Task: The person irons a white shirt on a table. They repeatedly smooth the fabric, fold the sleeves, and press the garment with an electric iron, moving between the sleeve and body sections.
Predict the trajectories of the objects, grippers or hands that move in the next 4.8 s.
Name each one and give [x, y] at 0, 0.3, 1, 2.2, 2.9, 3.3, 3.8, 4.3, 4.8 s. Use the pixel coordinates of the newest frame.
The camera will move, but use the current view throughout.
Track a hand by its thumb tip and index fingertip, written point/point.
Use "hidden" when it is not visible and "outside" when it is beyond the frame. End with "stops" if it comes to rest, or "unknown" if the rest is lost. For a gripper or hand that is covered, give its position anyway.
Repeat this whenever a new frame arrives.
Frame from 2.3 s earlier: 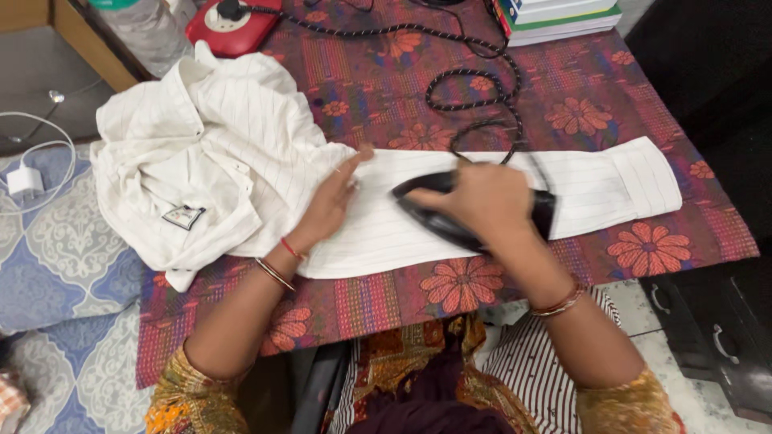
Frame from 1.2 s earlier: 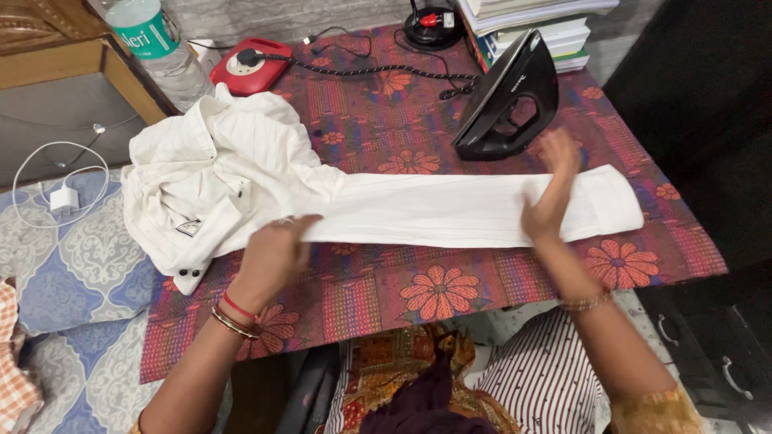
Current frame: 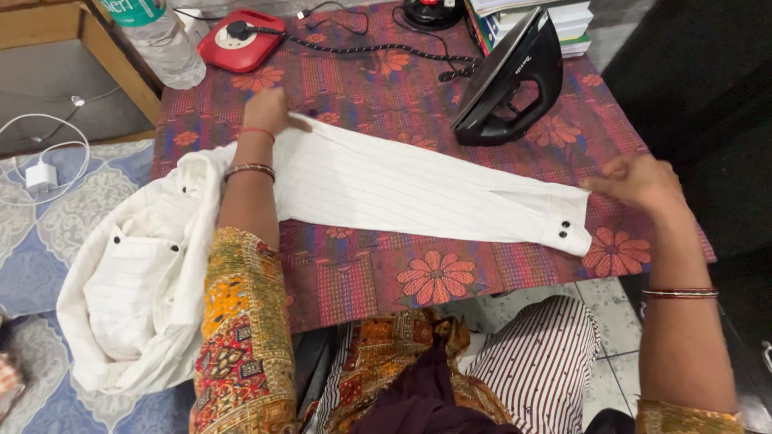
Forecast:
white striped shirt: [287, 193] [271, 193] [278, 189] [283, 194] [281, 186] [280, 186] [280, 191] stops
black electric iron: [510, 84] [510, 84] [401, 181] [313, 178] [412, 177] [345, 144] [326, 140] [323, 174] [312, 186]
left hand: [307, 128]/[286, 111] [300, 140]/[269, 129] [280, 122]/[273, 122] [296, 109]/[279, 112] [301, 118]/[288, 119] [293, 106]/[288, 111] [291, 98]/[277, 111] [298, 111]/[277, 114] [296, 114]/[284, 112]
right hand: [581, 191]/[605, 176] [539, 132]/[555, 100] [378, 148]/[376, 124] [298, 138]/[305, 115] [386, 159]/[382, 134] [319, 121]/[321, 99] [301, 115]/[302, 93] [293, 133]/[306, 113] [290, 146]/[299, 127]

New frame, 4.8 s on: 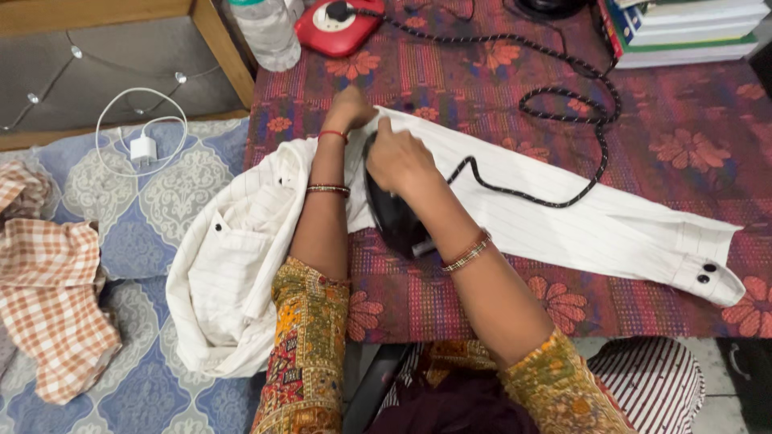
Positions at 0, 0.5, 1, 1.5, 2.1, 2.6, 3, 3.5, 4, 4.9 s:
white striped shirt: [357, 199] [366, 191] [363, 192] [359, 189] [361, 186] [358, 189] [358, 179] [383, 200] [354, 178] [342, 179]
black electric iron: [398, 199] [488, 186] [541, 174] [479, 152] [513, 163] [411, 191] [558, 226] [462, 223] [619, 250] [552, 173]
left hand: [373, 111]/[359, 109] [405, 105]/[400, 128] [391, 111]/[382, 130] [377, 103]/[367, 109] [386, 100]/[366, 114] [390, 85]/[367, 105] [473, 157]/[468, 129] [395, 84]/[420, 91] [425, 167]/[399, 131] [427, 169]/[398, 131]
right hand: [378, 154]/[387, 132] [461, 146]/[470, 126] [513, 150]/[507, 122] [447, 128]/[444, 103] [479, 143]/[474, 118] [385, 148]/[390, 122] [536, 180]/[545, 154] [420, 216]/[440, 178] [570, 230]/[609, 202] [514, 157]/[546, 124]

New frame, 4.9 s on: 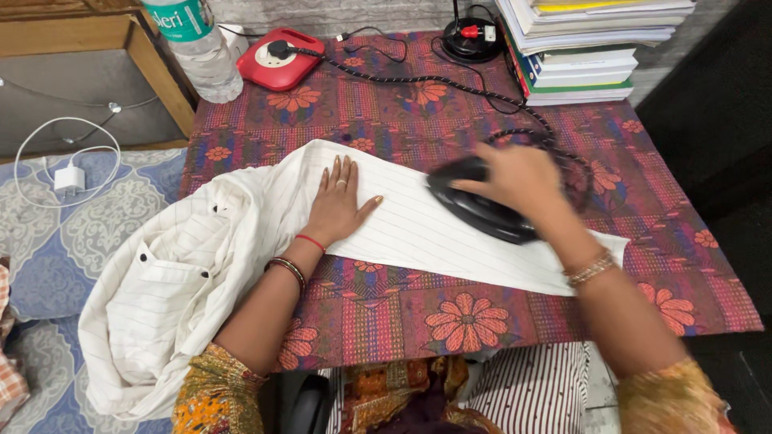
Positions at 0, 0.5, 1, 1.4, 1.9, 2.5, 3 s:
white striped shirt: [289, 207] [291, 204] [257, 221] [252, 224] [257, 226] [261, 234] [264, 227]
black electric iron: [489, 203] [478, 199] [375, 179] [387, 190] [375, 205] [352, 212] [337, 219]
left hand: [378, 198]/[350, 162] [370, 187]/[338, 157] [299, 157]/[301, 143] [297, 157]/[302, 145] [297, 154]/[305, 143] [285, 153]/[303, 142] [288, 156]/[313, 147]
right hand: [454, 188]/[482, 158] [448, 191]/[474, 157] [346, 175]/[358, 137] [387, 195]/[375, 152] [344, 172]/[349, 146] [326, 158]/[333, 146] [304, 160]/[317, 151]

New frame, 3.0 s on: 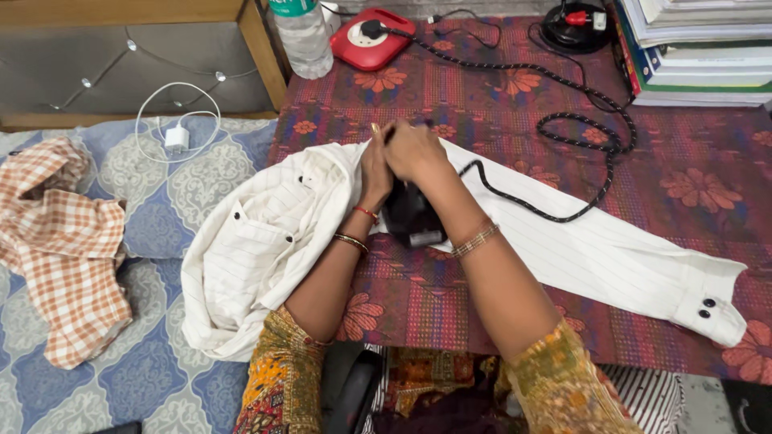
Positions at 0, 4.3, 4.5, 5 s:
white striped shirt: [345, 195] [447, 75] outside [377, 161]
black electric iron: [410, 199] [714, 121] stops
left hand: [372, 130]/[396, 124] outside outside [204, 190]/[204, 184]
right hand: [388, 136]/[401, 129] [455, 157]/[455, 121] outside [628, 200]/[612, 198]

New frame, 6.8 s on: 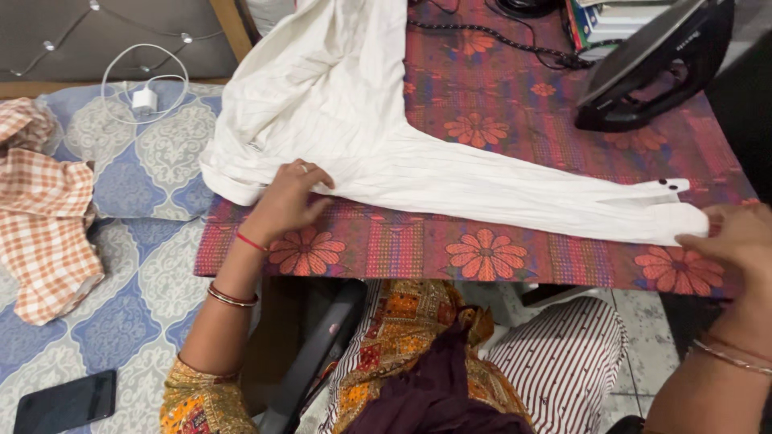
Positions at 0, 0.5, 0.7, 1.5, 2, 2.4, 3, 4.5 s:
white striped shirt: [368, 133] [353, 130] [349, 128] [351, 132] [348, 130] [351, 129] [335, 113] [345, 120]
left hand: [325, 203]/[328, 188] [345, 200]/[347, 190] [339, 196]/[342, 182] [335, 201]/[335, 196] [329, 209]/[325, 209] [332, 207]/[333, 203] [381, 134]/[375, 126] [401, 144]/[404, 116]
right hand: [687, 235]/[702, 230] [403, 140]/[388, 134] [395, 139]/[391, 134] [395, 139]/[390, 135] [393, 140]/[390, 135] [384, 157]/[391, 134] [356, 217]/[358, 201] [587, 202]/[610, 183]

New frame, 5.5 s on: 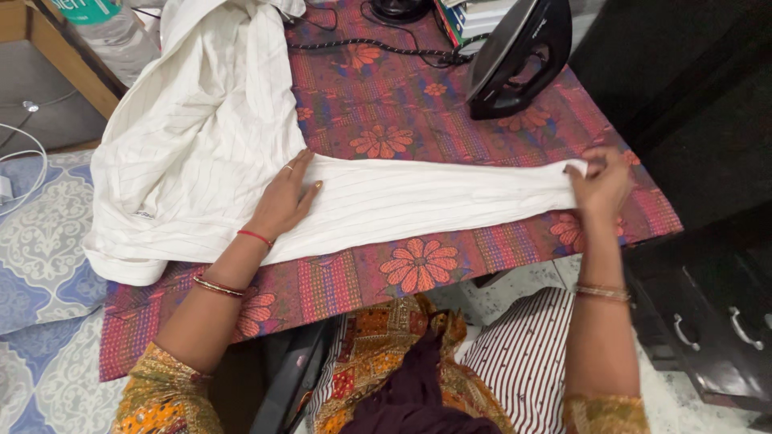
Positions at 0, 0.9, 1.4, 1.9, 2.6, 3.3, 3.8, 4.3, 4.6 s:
white striped shirt: [253, 163] [239, 156] [241, 153] [230, 157] [229, 154] [228, 163] [233, 152] stops
left hand: [317, 183]/[309, 151] [303, 152]/[304, 144] [306, 143]/[304, 139] stops
right hand: [569, 169]/[587, 159] [573, 159]/[587, 160] [576, 170]/[591, 169] [289, 188]/[303, 162] [276, 276]/[268, 254] [315, 284]/[307, 246] [367, 261]/[369, 235] [453, 249]/[451, 221] [417, 201]/[426, 174]

